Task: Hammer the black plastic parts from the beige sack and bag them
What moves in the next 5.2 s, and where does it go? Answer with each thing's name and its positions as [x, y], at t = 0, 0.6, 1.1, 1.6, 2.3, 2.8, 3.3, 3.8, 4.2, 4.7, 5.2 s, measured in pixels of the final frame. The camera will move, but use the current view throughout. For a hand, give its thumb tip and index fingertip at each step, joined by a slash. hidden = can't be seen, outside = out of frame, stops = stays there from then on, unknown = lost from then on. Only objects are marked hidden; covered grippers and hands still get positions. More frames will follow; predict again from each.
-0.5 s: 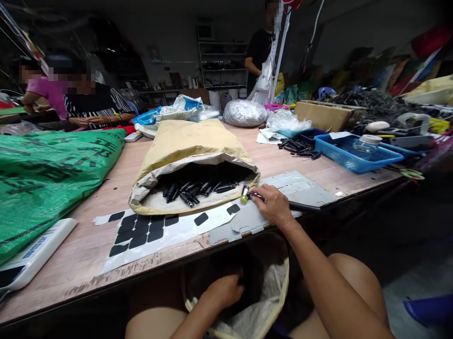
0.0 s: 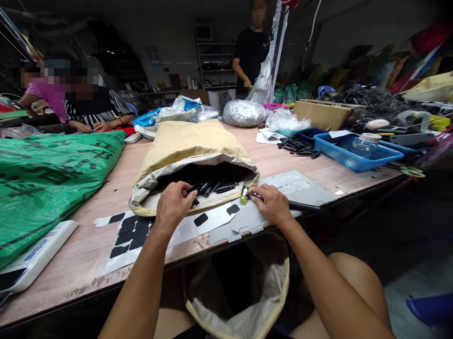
small hammer with yellow tip and black handle: [259, 196] [259, 196] [255, 195] [230, 214] [253, 194] [258, 197] [257, 197] [258, 197] [257, 198] [257, 197] [240, 203]
black plastic part: [190, 189] [213, 212] [217, 215] [213, 218] [217, 216] [219, 218] hidden hidden hidden hidden hidden
black plastic part: hidden hidden hidden hidden hidden hidden hidden hidden [223, 189] [217, 216] [217, 217]
left hand: [197, 191]/[192, 190] [214, 215]/[212, 213] [217, 220]/[216, 215] [217, 220]/[215, 219] [216, 223]/[216, 215] [221, 223]/[219, 219] [239, 291]/[240, 281] [236, 210]/[236, 211] [223, 193]/[222, 191] [219, 221]/[218, 215] [218, 221]/[219, 217]
right hand: [255, 197]/[250, 193] [255, 197]/[251, 193] [251, 194]/[242, 190] [228, 213]/[218, 211] [250, 195]/[244, 192] [253, 198]/[249, 194] [253, 198]/[248, 194] [253, 198]/[249, 194] [253, 198]/[248, 194] [253, 198]/[249, 195] [237, 203]/[229, 200]

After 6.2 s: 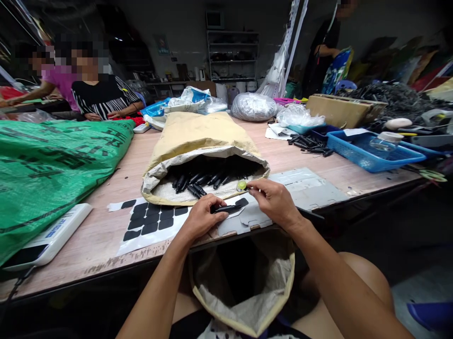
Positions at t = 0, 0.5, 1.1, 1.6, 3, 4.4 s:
small hammer with yellow tip and black handle: [257, 189] [263, 190] [264, 190] [263, 190] [263, 190] [248, 204]
black plastic part: [225, 208] [225, 211] [271, 289] hidden hidden hidden
left hand: [226, 213]/[226, 208] [225, 217]/[225, 209] [266, 289]/[267, 288] [262, 295]/[262, 283] [226, 207]/[225, 205] [228, 212]/[230, 208]
right hand: [252, 191]/[245, 186] [260, 191]/[254, 188] [260, 191]/[255, 187] [259, 191]/[255, 187] [260, 191]/[255, 188] [245, 204]/[236, 200]

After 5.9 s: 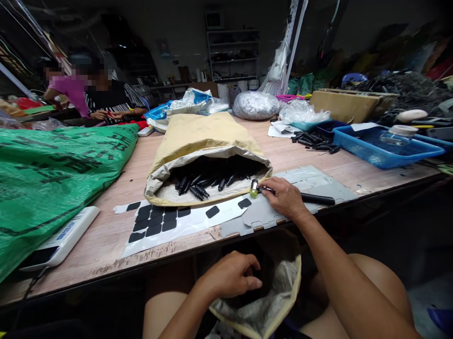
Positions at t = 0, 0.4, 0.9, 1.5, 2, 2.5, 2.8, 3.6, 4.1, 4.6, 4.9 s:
small hammer with yellow tip and black handle: [268, 189] [269, 189] [268, 189] [269, 189] [269, 189] [249, 199] [250, 200] [268, 187] stops
black plastic part: hidden [202, 191] [210, 191] [216, 196] [231, 207] [232, 208] [232, 206] [232, 206] [266, 277] hidden hidden
left hand: [261, 289]/[262, 275] [197, 193]/[201, 188] [207, 195]/[214, 188] [221, 200]/[218, 197] [232, 210]/[231, 208] [233, 212]/[229, 210] [232, 211]/[231, 208] [234, 210]/[232, 207] [260, 281]/[260, 277] unknown
right hand: [265, 190]/[259, 186] [265, 190]/[260, 186] [265, 190]/[260, 186] [265, 190]/[260, 186] [266, 190]/[260, 186] [245, 200]/[234, 195] [249, 200]/[238, 198] [265, 188]/[258, 185] stops

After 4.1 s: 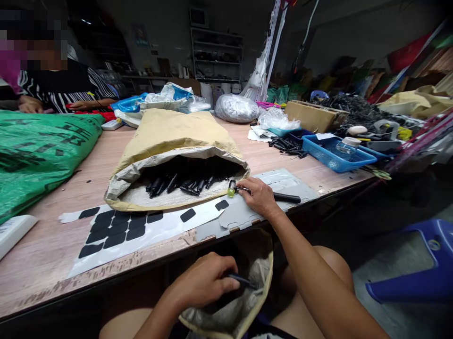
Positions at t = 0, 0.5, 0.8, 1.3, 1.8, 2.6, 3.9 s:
small hammer with yellow tip and black handle: [246, 189] [246, 189] [246, 189] [246, 190] [245, 189] [220, 211] [244, 188]
black plastic part: hidden hidden hidden [188, 194] [207, 214] [203, 216] [207, 215]
right hand: [242, 191]/[236, 187] [242, 191]/[237, 187] [242, 191]/[237, 187] [241, 191]/[237, 187] [242, 191]/[237, 187] [220, 212]/[208, 208] [240, 189]/[234, 186]

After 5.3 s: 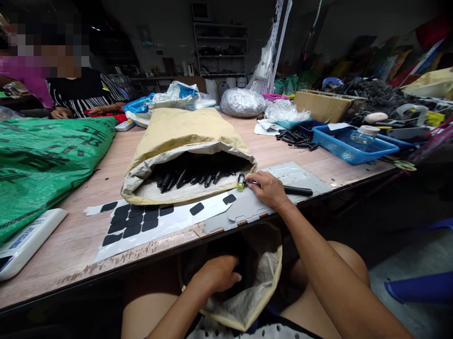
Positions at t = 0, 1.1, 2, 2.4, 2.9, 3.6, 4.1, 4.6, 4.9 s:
small hammer with yellow tip and black handle: [255, 184] [255, 183] [228, 201] [238, 197] [251, 184] stops
right hand: [251, 184]/[246, 181] [251, 184]/[246, 181] [226, 199]/[216, 196] [234, 196]/[226, 192] [247, 185]/[241, 182] stops

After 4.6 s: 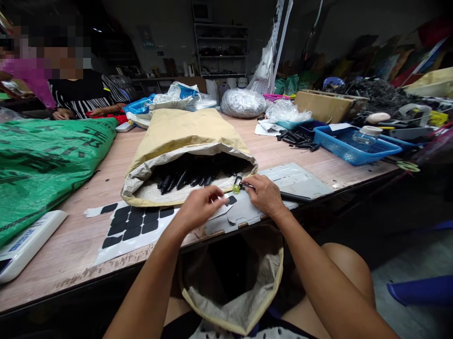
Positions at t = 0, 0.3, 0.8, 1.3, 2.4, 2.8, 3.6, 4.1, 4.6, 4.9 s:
small hammer with yellow tip and black handle: [251, 186] [251, 186] [252, 185] [251, 187] [233, 196] [244, 184] [249, 184] stops
black plastic part: hidden [204, 180] [208, 181] [214, 206] [213, 207] [214, 208] [241, 267] hidden hidden hidden
black plastic part: hidden hidden hidden hidden hidden hidden hidden hidden [180, 177] [196, 182]
left hand: [228, 202]/[225, 205] [209, 183]/[203, 183] [210, 185]/[206, 184] [215, 209]/[214, 206] [214, 212]/[214, 206] [213, 212]/[213, 208] [234, 263]/[235, 254] [237, 281]/[241, 274] [185, 181]/[179, 181] [198, 191]/[193, 188]
right hand: [248, 188]/[243, 183] [248, 188]/[242, 183] [248, 188]/[243, 184] [247, 188]/[243, 184] [229, 199]/[221, 195] [241, 185]/[234, 182] [246, 187]/[240, 182] stops

